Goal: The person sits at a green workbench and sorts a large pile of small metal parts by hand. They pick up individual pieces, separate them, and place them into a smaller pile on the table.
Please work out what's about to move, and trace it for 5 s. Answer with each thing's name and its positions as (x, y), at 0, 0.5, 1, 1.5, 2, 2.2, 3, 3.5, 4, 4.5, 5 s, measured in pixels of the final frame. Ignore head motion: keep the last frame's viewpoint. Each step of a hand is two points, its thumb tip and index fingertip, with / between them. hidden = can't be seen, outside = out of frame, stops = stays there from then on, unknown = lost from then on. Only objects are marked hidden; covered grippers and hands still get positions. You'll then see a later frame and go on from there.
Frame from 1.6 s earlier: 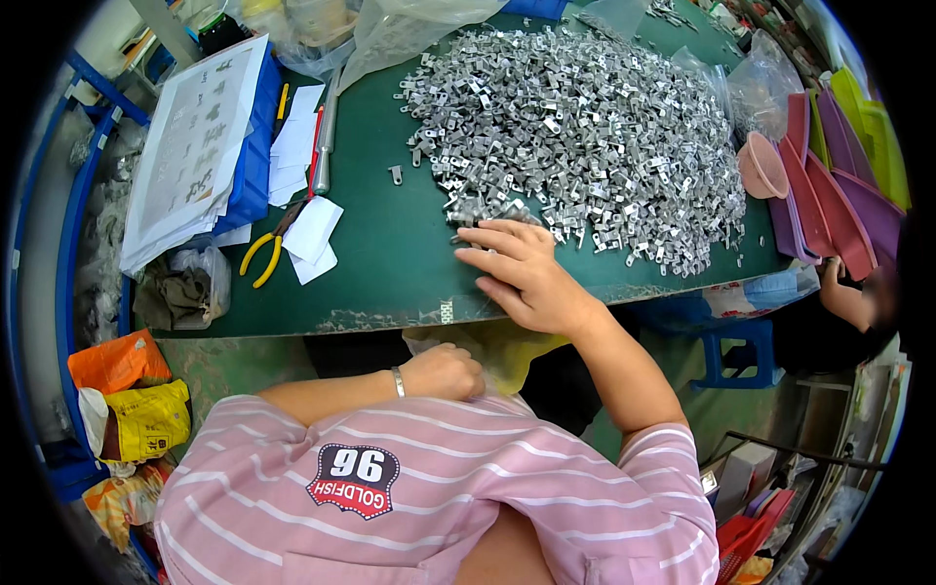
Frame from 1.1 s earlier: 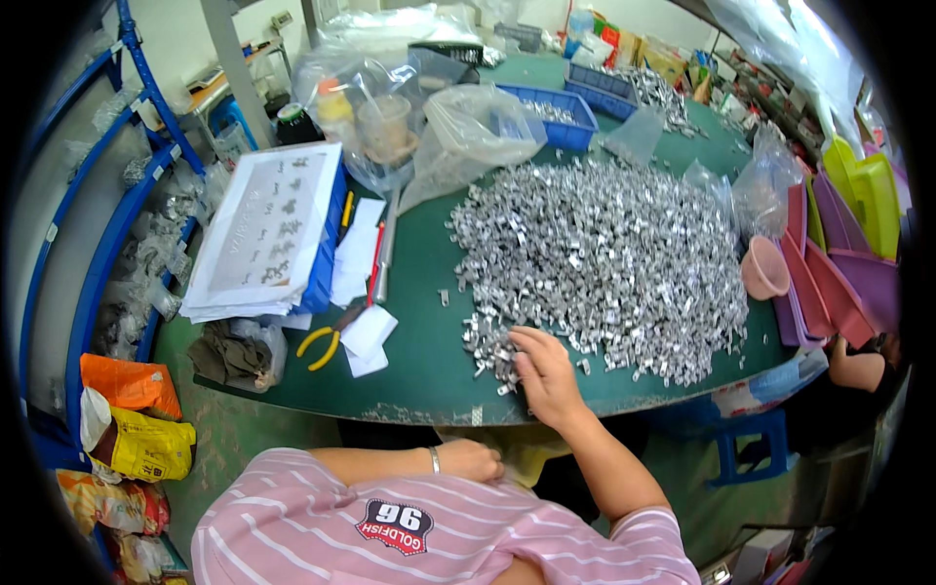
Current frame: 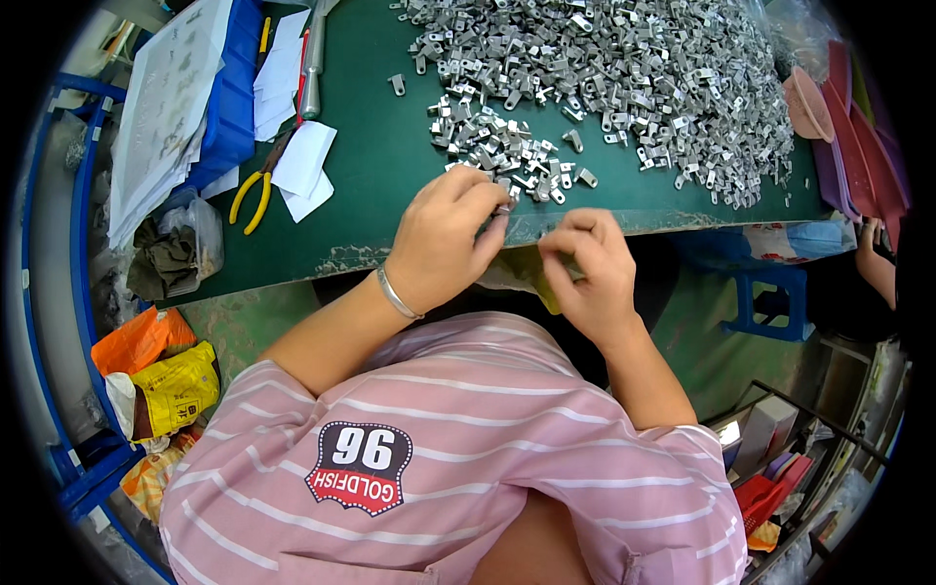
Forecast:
yellow woven sack: (521, 272) (521, 272) (521, 279) (496, 278) (497, 275) (528, 282) (520, 287) (482, 273) (481, 275) (528, 280) (504, 280)
left hand: (501, 215)/(503, 195) (499, 241)/(501, 225) (493, 324)/(512, 309) (490, 344)/(507, 335) (491, 338)/(508, 332) (489, 340)/(505, 332) (491, 338)/(504, 330) (490, 340)/(501, 331) (495, 339)/(505, 332) (485, 342)/(492, 334) (483, 340)/(493, 332)
right hand: (541, 248)/(547, 235) (573, 191)/(575, 184) (537, 236)/(535, 224) (530, 276)/(523, 267) (530, 282)/(520, 267) (570, 190)/(565, 168) (539, 248)/(536, 231) (511, 280)/(498, 262) (479, 257)/(472, 235) (573, 205)/(572, 193) (534, 275)/(524, 258)

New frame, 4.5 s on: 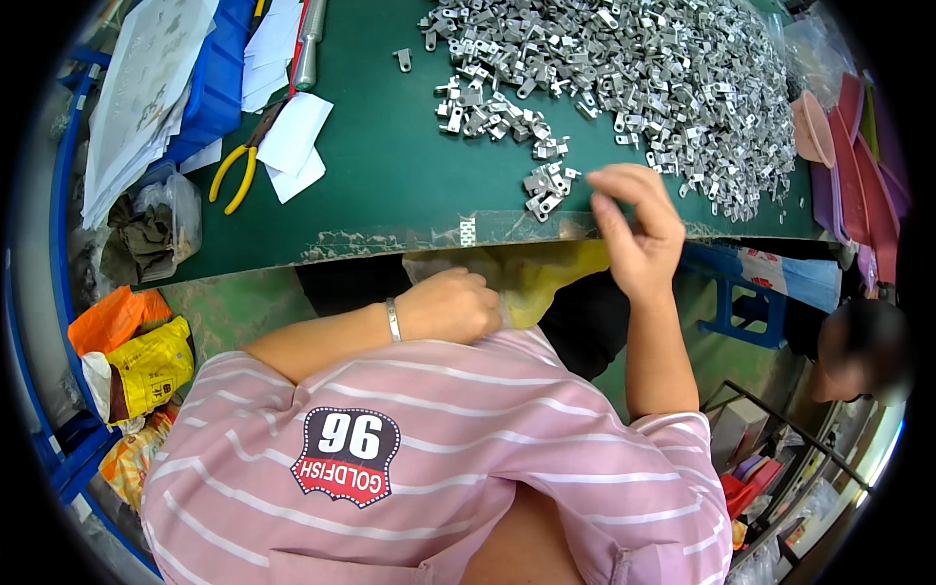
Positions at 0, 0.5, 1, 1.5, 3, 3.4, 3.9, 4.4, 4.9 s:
yellow woven sack: (524, 275) (498, 274) (496, 271) (518, 277) (506, 278) (508, 279) (511, 277) (516, 281) (523, 279)
bunch of small metal brackets: (497, 123) (497, 123) (497, 123) (497, 123) (497, 123) (497, 123) (497, 123) (458, 103) (546, 179)
right hand: (579, 204)/(580, 192) (531, 271)/(524, 254) (506, 244)/(497, 222) (538, 200)/(538, 175) (535, 242)/(534, 226) (529, 247)/(531, 230) (526, 216)/(517, 181) (450, 173)/(427, 148) (584, 207)/(571, 173)

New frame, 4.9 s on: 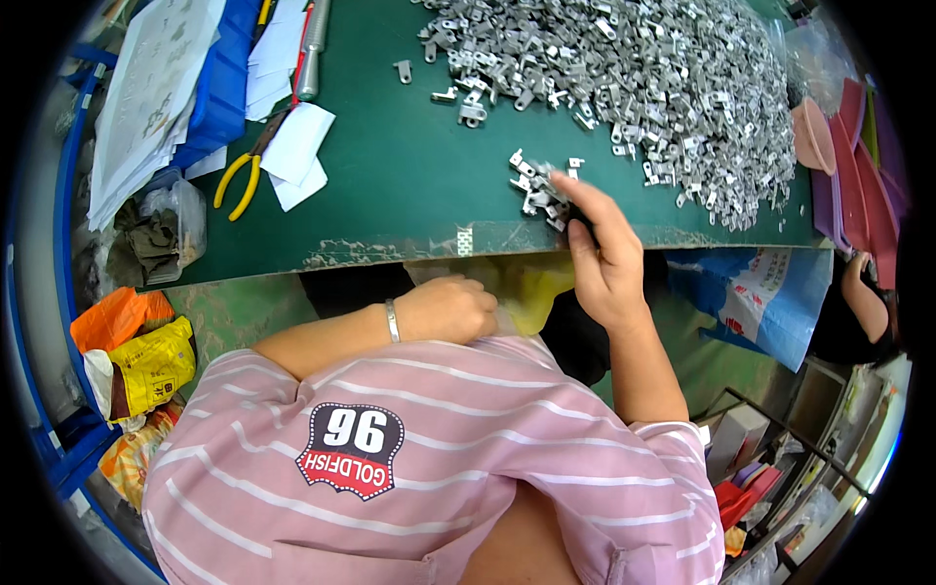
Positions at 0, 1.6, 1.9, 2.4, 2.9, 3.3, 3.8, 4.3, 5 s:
yellow woven sack: (521, 287) (503, 287) (503, 283) (572, 269) (528, 282) (520, 284) (500, 285) stops
bunch of small metal brackets: hidden hidden hidden (473, 104) (482, 77) (537, 192) (535, 189) (535, 189) hidden
left hand: (468, 340)/(475, 333) (471, 340)/(473, 332) (475, 337)/(471, 333) (490, 333)/(500, 326) (468, 340)/(467, 333) stops
right hand: (580, 217)/(567, 184) (498, 217)/(494, 194) (525, 254)/(514, 238) (486, 306)/(464, 297) (458, 138)/(449, 117) (567, 208)/(550, 177) (519, 287)/(520, 270) (523, 287)/(517, 270) (505, 259)/(502, 244)

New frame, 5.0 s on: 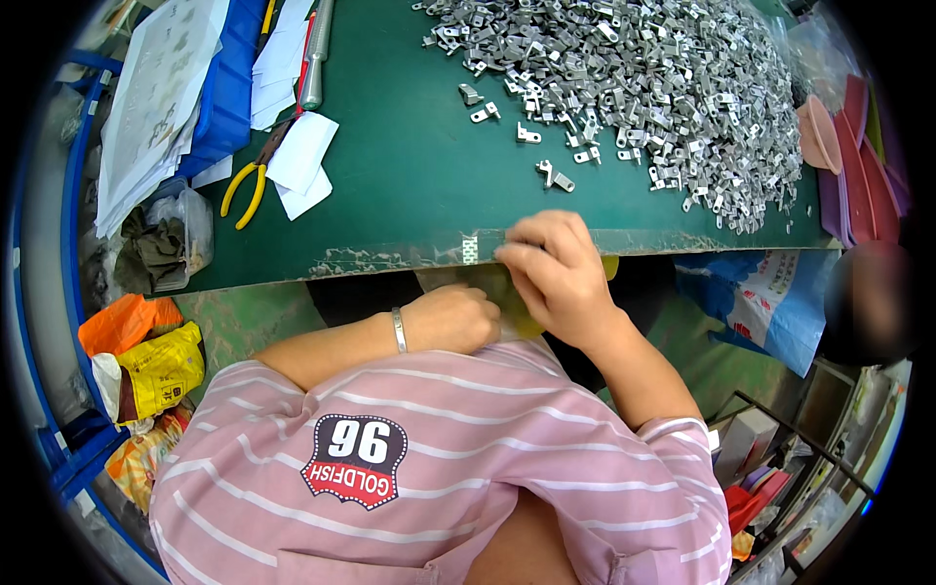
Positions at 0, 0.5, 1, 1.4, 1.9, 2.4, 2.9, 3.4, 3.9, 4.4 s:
yellow woven sack: (500, 290) (502, 287) (533, 289) (528, 291) (526, 290) (514, 291) (521, 296) (482, 288) (540, 290) (531, 289)
bunch of small metal brackets: hidden (548, 125) (539, 103) (549, 177) (519, 177) (519, 177) (519, 177) hidden hidden hidden
bunch of small metal brackets: hidden hidden hidden hidden hidden hidden (578, 130) (578, 130) (590, 131) (547, 207)
right hand: (510, 266)/(507, 252) (511, 281)/(497, 252) (519, 148)/(498, 122) (574, 204)/(559, 169) (555, 230)/(555, 211) (528, 241)/(526, 219) (521, 214)/(522, 197) (490, 275)/(487, 259) (566, 171)/(553, 142) (613, 191)/(600, 158)

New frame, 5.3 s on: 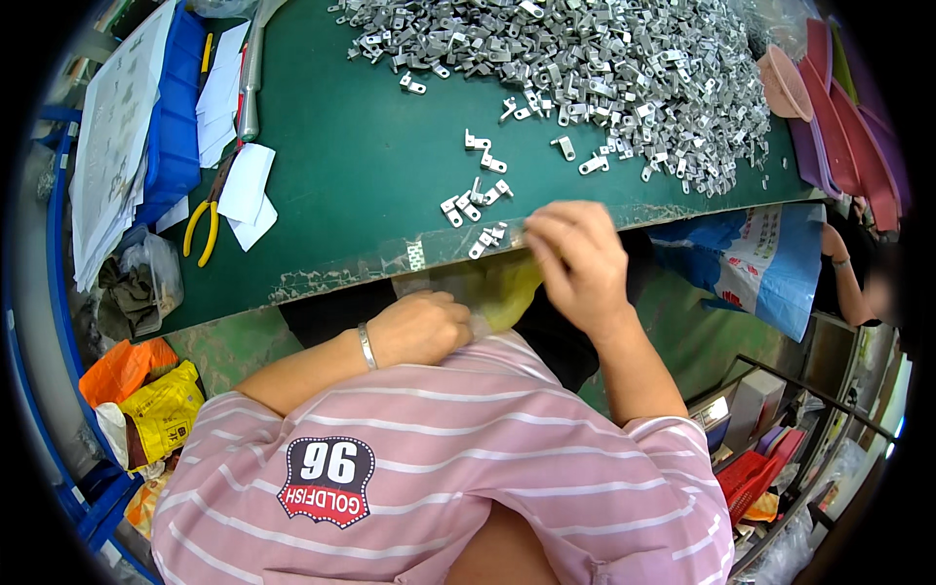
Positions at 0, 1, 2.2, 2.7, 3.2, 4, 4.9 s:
yellow woven sack: (491, 287) (457, 280) (475, 286) (499, 285) (495, 291) (498, 283) (473, 289)
bunch of small metal brackets: hidden hidden (396, 54) (372, 13) (463, 151) (470, 163) (470, 163)
left hand: (443, 350)/(464, 337) (459, 345)/(452, 341) (451, 346)/(454, 339) (455, 347)/(453, 339) (457, 350)/(456, 341) (459, 345)/(467, 337) (456, 356)/(448, 349)
right hand: (537, 240)/(534, 223) (472, 313)/(463, 300) (481, 263)/(457, 246) (352, 62)/(345, 37) (476, 211)/(445, 177) (521, 227)/(527, 200) (477, 254)/(469, 218)

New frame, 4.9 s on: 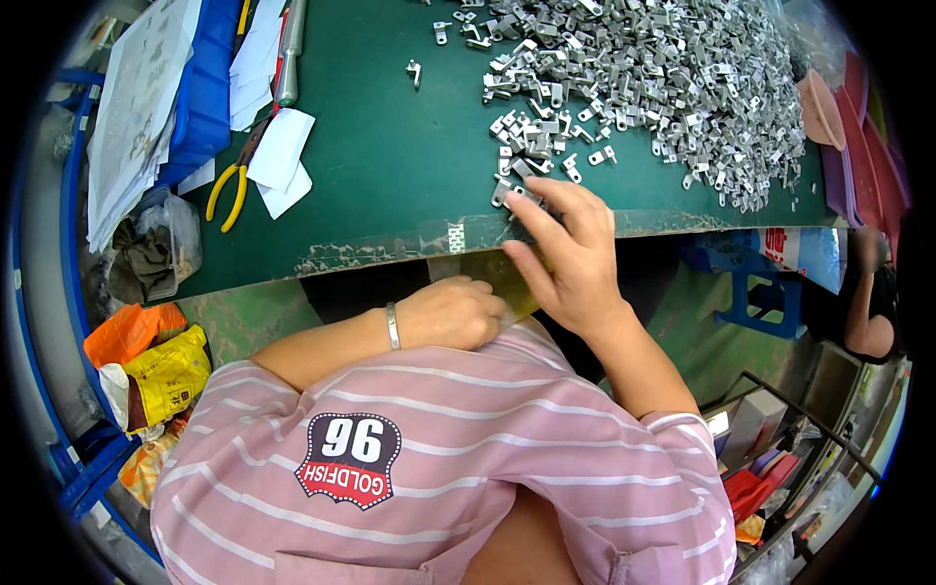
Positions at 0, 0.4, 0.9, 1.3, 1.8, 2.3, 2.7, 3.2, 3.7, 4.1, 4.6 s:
yellow woven sack: (503, 278) (495, 276) (521, 276) (507, 280) (500, 280) (492, 276) (515, 274) (511, 254) (554, 245) (542, 279) (528, 262)
left hand: (479, 344)/(471, 336) (479, 341)/(476, 333) (473, 342)/(473, 332) (477, 339)/(466, 333) (473, 340)/(477, 330) (476, 337)/(467, 333) (461, 332)/(475, 327) (422, 228)/(412, 216) (390, 191)/(384, 182) (374, 242)/(372, 227) (411, 259)/(407, 233)
right hand: (517, 243)/(515, 207) (519, 275)/(505, 252) (579, 204)/(584, 179) (537, 232)/(544, 204) (504, 235)/(501, 215) (496, 232)/(483, 208) (591, 259)/(598, 244) (614, 159)/(596, 149) (639, 218)/(624, 209) (648, 305)/(637, 318) (544, 294)/(542, 294)

